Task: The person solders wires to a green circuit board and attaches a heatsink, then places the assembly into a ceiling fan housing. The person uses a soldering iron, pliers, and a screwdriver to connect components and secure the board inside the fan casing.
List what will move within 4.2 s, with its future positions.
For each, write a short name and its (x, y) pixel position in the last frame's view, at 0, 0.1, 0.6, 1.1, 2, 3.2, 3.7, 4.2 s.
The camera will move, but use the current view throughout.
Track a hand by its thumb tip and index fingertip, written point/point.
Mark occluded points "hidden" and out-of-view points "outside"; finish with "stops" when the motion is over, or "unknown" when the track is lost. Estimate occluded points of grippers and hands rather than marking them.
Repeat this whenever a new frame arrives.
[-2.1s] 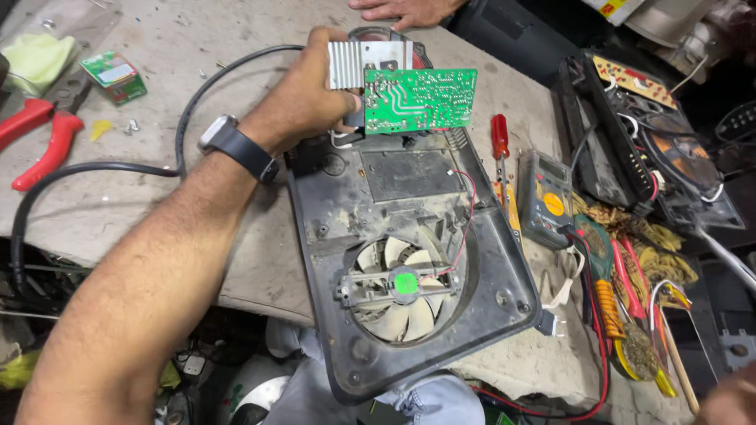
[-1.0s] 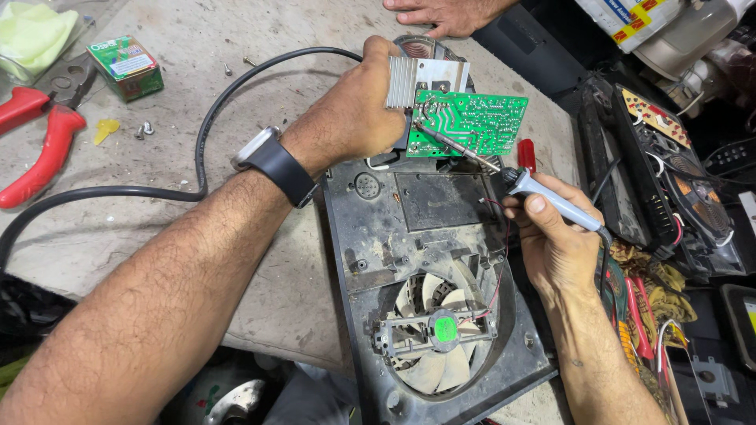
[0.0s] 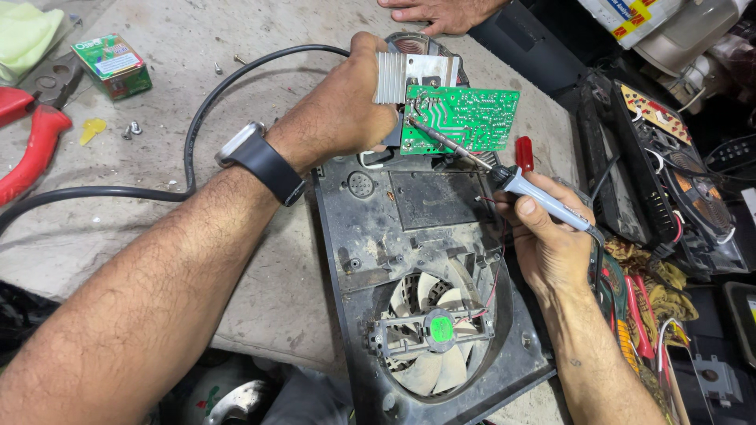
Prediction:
blue-handled soldering iron: (523, 187) (524, 186) (521, 185) (521, 185) (523, 186) (511, 200) stops
left hand: (380, 110)/(376, 48) (377, 111)/(373, 53) (377, 111)/(375, 55) (378, 110)/(375, 52) (381, 109)/(374, 54) (375, 110)/(367, 50) (377, 108)/(367, 47) (377, 109)/(361, 41)
right hand: (527, 202)/(529, 178) (527, 202)/(527, 176) (528, 201)/(528, 176) (527, 200)/(527, 175) (528, 200)/(528, 175) (506, 221)/(518, 194) (498, 226)/(512, 202) (502, 221)/(515, 195)

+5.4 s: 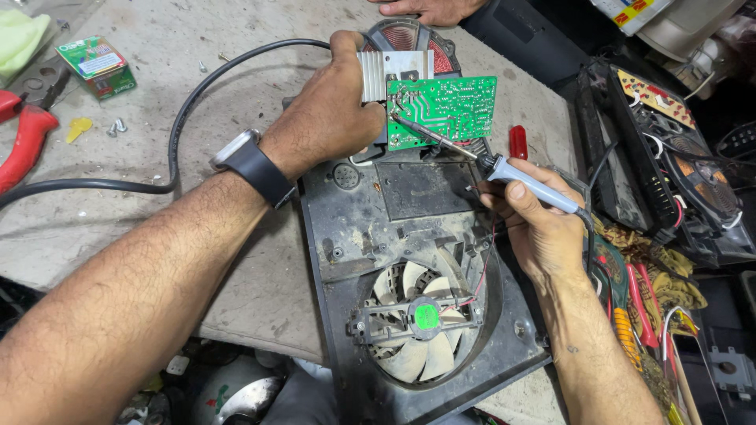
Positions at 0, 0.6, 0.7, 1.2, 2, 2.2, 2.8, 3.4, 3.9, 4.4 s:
blue-handled soldering iron: (508, 174) (498, 173) (496, 173) (495, 173) (507, 186) (506, 188) (511, 178) (526, 137) (526, 135) (519, 154)
black box capacitor: (382, 130) hidden hidden hidden (370, 125) (370, 123) (377, 120) (386, 115) stops
left hand: (365, 107)/(351, 44) (364, 106)/(349, 56) (362, 105)/(347, 57) (375, 101)/(340, 59) (362, 135)/(349, 57) (365, 137)/(347, 53) (376, 129)/(371, 38) (376, 123)/(371, 41) (378, 123)/(364, 24) (378, 127)/(357, 31)
right hand: (516, 188)/(512, 166) (507, 186)/(501, 164) (506, 186)/(501, 164) (504, 186)/(501, 165) (523, 198)/(517, 180) (520, 199)/(516, 179) (524, 186)/(516, 168) (542, 146)/(539, 128) (543, 139)/(541, 125) (534, 159)/(528, 146)

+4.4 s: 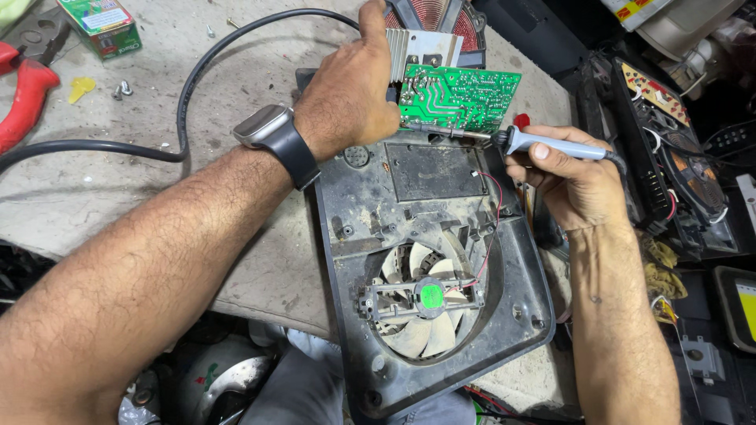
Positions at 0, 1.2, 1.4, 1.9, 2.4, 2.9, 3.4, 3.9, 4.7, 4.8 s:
green circuit board with heatsink: (452, 92) (429, 87) (427, 84) (432, 84) (437, 85) (439, 86) (444, 84) (445, 87) (433, 70) (433, 72)
blue-handled soldering iron: (523, 142) (495, 152) (490, 148) (486, 147) (487, 153) (484, 154) (485, 152) (491, 152) (521, 157) (516, 158)
black box capacitor: (393, 93) hidden hidden (364, 85) (368, 85) hidden hidden hidden (373, 82) (373, 84)
left hand: (384, 107)/(368, 5) (361, 93)/(342, 23) (367, 86)/(340, 17) (369, 98)/outside (365, 90)/(360, 3) (361, 85)/(336, 20) (370, 80)/(333, 17) (370, 78)/(346, 0) (378, 110)/(366, 35) (382, 113)/(365, 60)
right hand: (538, 148)/(532, 135) (505, 159)/(499, 145) (500, 156)/(495, 140) (490, 162)/(491, 139) (488, 170)/(493, 144) (483, 173)/(489, 146) (488, 170)/(493, 144) (500, 169)/(501, 144) (542, 169)/(524, 148) (540, 169)/(520, 148)

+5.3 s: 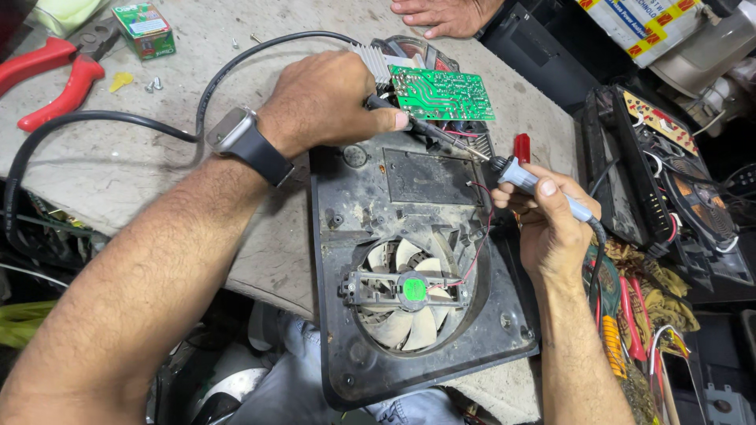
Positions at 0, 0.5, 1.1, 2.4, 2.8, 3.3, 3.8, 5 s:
blue-handled soldering iron: (519, 177) (524, 178) (520, 178) (505, 208) (510, 205) (507, 208) (513, 206) (507, 203)
black box capacitor: (379, 104) (383, 112) (386, 107) (399, 114) (397, 112) (397, 112) (400, 113) (404, 118)
left hand: (397, 125)/(351, 112) (386, 135)/(357, 111) (393, 131)/(363, 105) (412, 135)/(379, 112) (404, 135)/(377, 117) (405, 136)/(376, 115) (407, 135)/(377, 118) (402, 135)/(374, 122)
right hand: (548, 184)/(524, 170) (558, 185)/(532, 173) (553, 181)/(525, 175) (537, 222)/(508, 210) (546, 219)/(518, 206) (535, 222)/(514, 208) (551, 216)/(517, 209) (540, 213)/(510, 208)

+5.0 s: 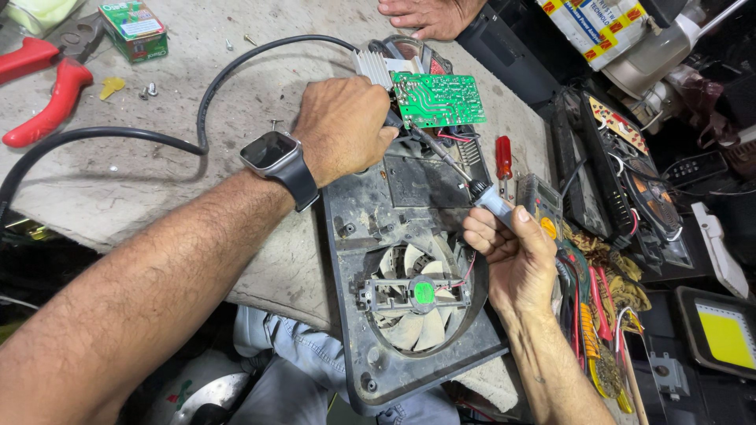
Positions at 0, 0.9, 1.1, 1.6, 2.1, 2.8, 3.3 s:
blue-handled soldering iron: (493, 202) (486, 201) (486, 199) (479, 202) (485, 195) (476, 195) (478, 192)
black box capacitor: (393, 119) (393, 120) (394, 119) (393, 121) (390, 108) (380, 108) (346, 54)
left hand: (392, 136)/(364, 123) (390, 134)/(364, 121) (391, 134)/(365, 122) (388, 134)/(365, 122) (382, 126)/(370, 105) (381, 122)/(363, 105) (347, 69)/(328, 42)
right hand: (524, 211)/(494, 206) (511, 217)/(487, 196) (511, 216)/(489, 196) (499, 224)/(482, 199) (510, 207)/(488, 194) (496, 211)/(482, 193) (498, 210)/(483, 189)

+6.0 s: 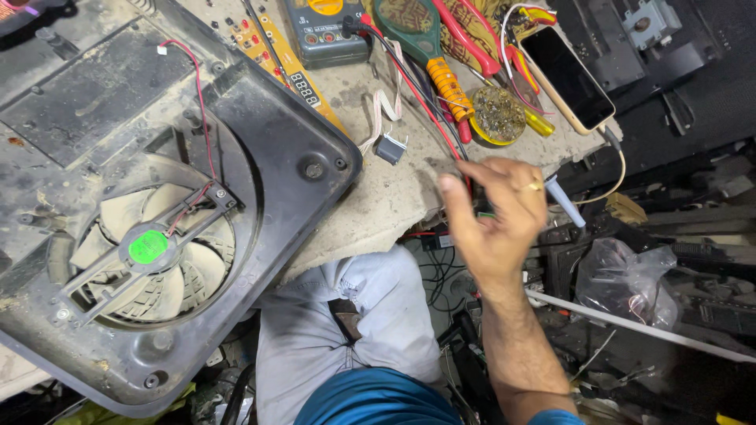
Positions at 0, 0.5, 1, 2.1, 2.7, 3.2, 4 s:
black box capacitor: (391, 148) (441, 151) (446, 195) (402, 288) (405, 265) (397, 291) (512, 157)
right hand: (452, 183)/(470, 168) (440, 160)/(456, 139) (459, 196)/(444, 173) (411, 277)/(398, 269) (411, 259)/(402, 247) (402, 280)/(392, 271) (515, 163)/(523, 136)

